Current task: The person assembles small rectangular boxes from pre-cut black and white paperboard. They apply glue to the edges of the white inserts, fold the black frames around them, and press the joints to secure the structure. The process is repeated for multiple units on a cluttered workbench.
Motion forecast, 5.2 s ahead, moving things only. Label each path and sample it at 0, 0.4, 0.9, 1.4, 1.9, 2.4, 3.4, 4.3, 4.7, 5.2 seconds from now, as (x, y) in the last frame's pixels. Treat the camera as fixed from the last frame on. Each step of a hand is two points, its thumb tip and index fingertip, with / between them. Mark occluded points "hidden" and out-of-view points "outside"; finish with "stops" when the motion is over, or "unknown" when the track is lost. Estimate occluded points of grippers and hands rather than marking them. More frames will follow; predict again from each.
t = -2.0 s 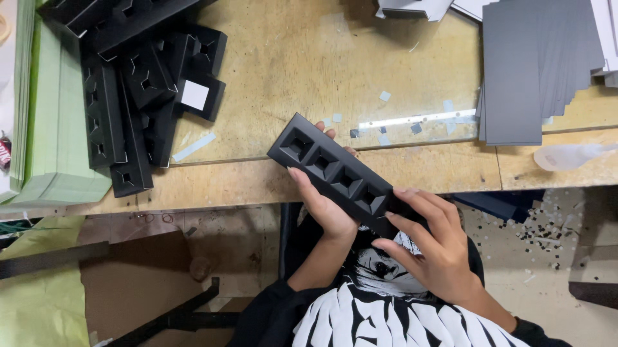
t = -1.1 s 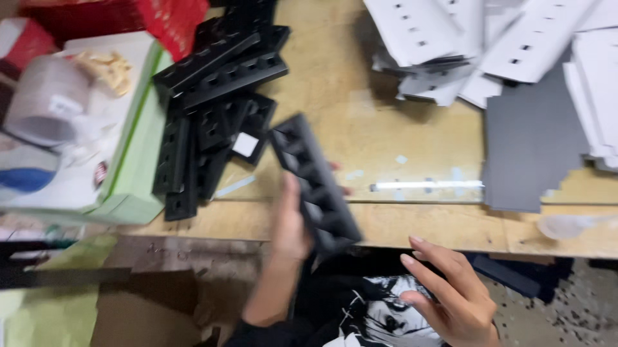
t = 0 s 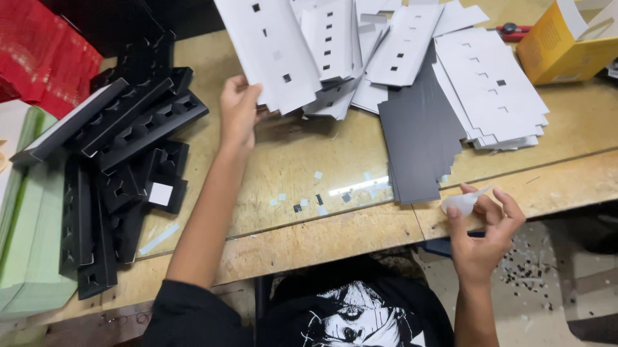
white and black die-cut box blank with five holes: (270, 48) (321, 176) (327, 182) (316, 178) (315, 186) (318, 186) (308, 167) stops
translucent glue bottle: (462, 204) (475, 218) (364, 225) (366, 222) (359, 228) (355, 236) (332, 215) (335, 216) (342, 213) (357, 205)
left hand: (261, 88)/(256, 82) (270, 173)/(273, 167) (277, 189)/(280, 183) (262, 179)/(256, 164) (260, 192)/(258, 193) (258, 208)/(249, 202) (256, 205)/(244, 198) stops
right hand: (450, 208)/(490, 195) (447, 214)/(457, 206) (341, 225)/(347, 218) (340, 225)/(347, 219) (331, 228)/(338, 222) (334, 246)/(332, 222) (305, 208)/(315, 204) (305, 208)/(315, 204) (316, 208)/(328, 201) (331, 196)/(343, 194)

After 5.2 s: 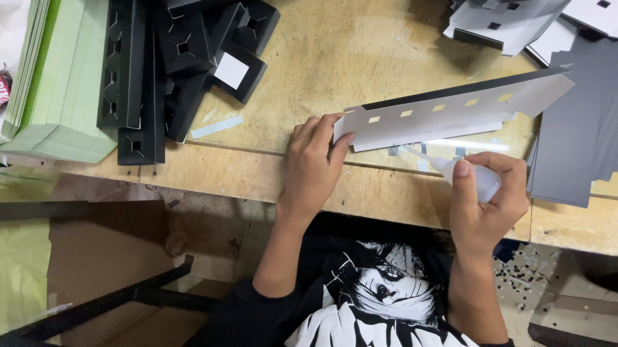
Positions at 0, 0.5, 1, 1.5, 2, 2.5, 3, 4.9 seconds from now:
white and black die-cut box blank with five holes: (444, 109) (445, 109) (444, 109) (441, 111) (440, 110) (438, 112) (432, 114) (438, 112)
translucent glue bottle: (473, 178) (504, 179) (512, 177) (554, 179) (553, 181) (579, 182) outside outside
black rectangular card with white reverse: (570, 133) (570, 133) (570, 133) (570, 133) (570, 133) (570, 133) (570, 133) (518, 341)
right hand: (464, 161)/(474, 162) (499, 159)/(508, 164) (509, 158)/(517, 162) (556, 161)/(561, 167) (557, 162)/(561, 166) (589, 163)/(592, 170) outside outside/(602, 339)

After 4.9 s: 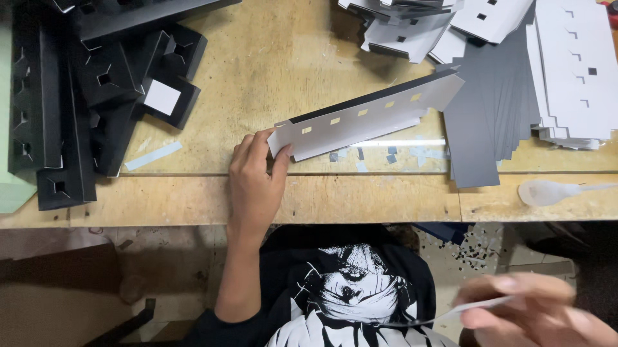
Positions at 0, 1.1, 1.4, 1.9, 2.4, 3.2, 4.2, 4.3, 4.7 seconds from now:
black rectangular card with white reverse: (464, 309) (369, 149) (368, 147) (372, 146) (369, 146) stops
right hand: (529, 324)/(524, 291) (356, 151)/(342, 144) (354, 152)/(341, 143) (363, 151)/(346, 147) (357, 154)/(344, 146) (358, 158)/(343, 143) (326, 203)/(337, 146) (312, 220)/(325, 149) (302, 226)/(305, 157)

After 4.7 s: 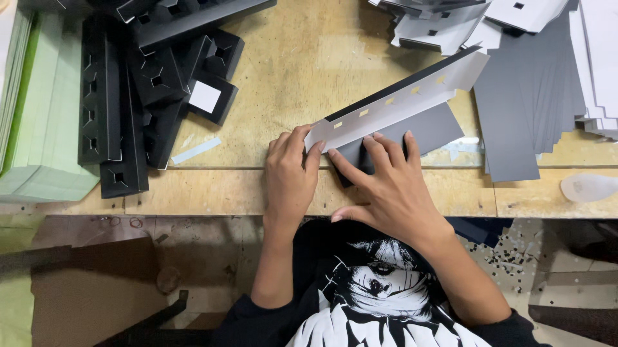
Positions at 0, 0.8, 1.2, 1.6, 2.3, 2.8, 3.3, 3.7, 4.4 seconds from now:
white and black die-cut box blank with five holes: (393, 102) (392, 102) (390, 103) (391, 103) (371, 173) (386, 191) (387, 188) (389, 188) (371, 172)
black rectangular card with white reverse: (395, 144) (392, 145) (391, 146) (393, 145) (398, 247) (394, 195) (389, 189) (390, 187) (372, 171)
left hand: (321, 142)/(313, 128) (321, 141)/(313, 129) (319, 141)/(312, 130) (321, 143)/(315, 131) (306, 173)/(299, 136) (388, 180)/(390, 147) (380, 160)/(389, 145) (372, 163)/(376, 137) (329, 137)/(348, 117)
right hand: (329, 220)/(333, 153) (397, 173)/(421, 119) (400, 163)/(433, 113) (361, 170)/(387, 127) (467, 241)/(444, 222) (528, 228)/(554, 254) (583, 186)/outside (577, 172)/(598, 176) (574, 176)/(586, 185)

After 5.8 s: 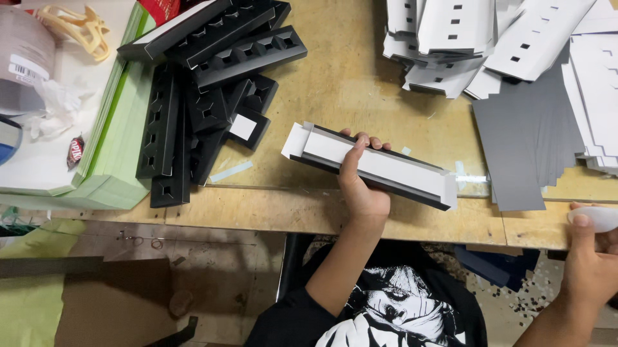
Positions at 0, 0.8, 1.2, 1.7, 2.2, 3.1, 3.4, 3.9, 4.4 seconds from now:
white and black die-cut box blank with five holes: (370, 167) (370, 175) (384, 190) (382, 191) (383, 192) (380, 192) (381, 191) (379, 191) (371, 187)
translucent glue bottle: (596, 218) (602, 226) (513, 227) (468, 200) (468, 201) (493, 208) (503, 215) (515, 217) (535, 224)
black rectangular card with white reverse: (372, 165) (372, 174) (386, 189) (384, 189) (385, 190) (382, 190) (383, 190) (381, 189) (372, 186)
left hand: (363, 143)/(348, 135) (366, 154)/(349, 143) (358, 164)/(367, 148) (355, 170)/(369, 156) (355, 172)/(370, 157) (342, 171)/(360, 155) (341, 169)/(357, 155) (337, 169)/(355, 155) (327, 166)/(346, 151)
right hand: (579, 213)/(581, 207) (602, 230)/(603, 211) (498, 224)/(512, 209) (453, 188)/(462, 181) (451, 190)/(463, 182) (477, 194)/(489, 192) (486, 197)/(497, 196) (500, 199)/(510, 198) (519, 203)/(530, 202)

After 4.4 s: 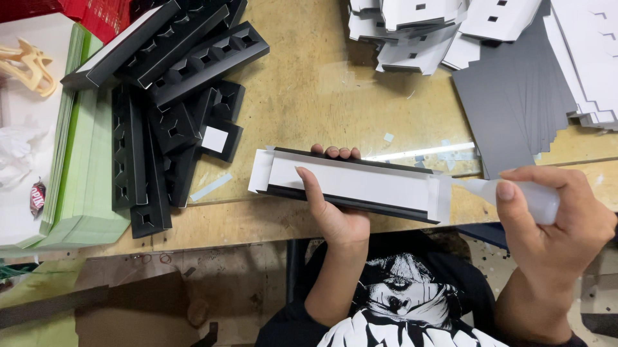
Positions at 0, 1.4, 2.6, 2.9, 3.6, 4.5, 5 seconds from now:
white and black die-cut box blank with five holes: (350, 185) (371, 190) (372, 193) (374, 192) (376, 189) (365, 196) (366, 195)
translucent glue bottle: (525, 200) (424, 185) (379, 175) (381, 174) (408, 175) (609, 181) (605, 176)
black rectangular card with white reverse: (351, 183) (373, 189) (370, 192) (372, 192) (377, 188) (365, 196) (366, 195)
left hand: (299, 171)/(318, 150) (334, 175)/(355, 157) (340, 177)/(361, 155) (342, 177)/(361, 156) (339, 175)/(358, 157) (303, 177)/(335, 151) (305, 177)/(335, 155)
right hand: (506, 179)/(519, 177) (407, 178)/(417, 165) (363, 171)/(374, 157) (365, 170)/(378, 157) (393, 172)/(404, 157) (617, 180)/(599, 169) (591, 166)/(596, 162)

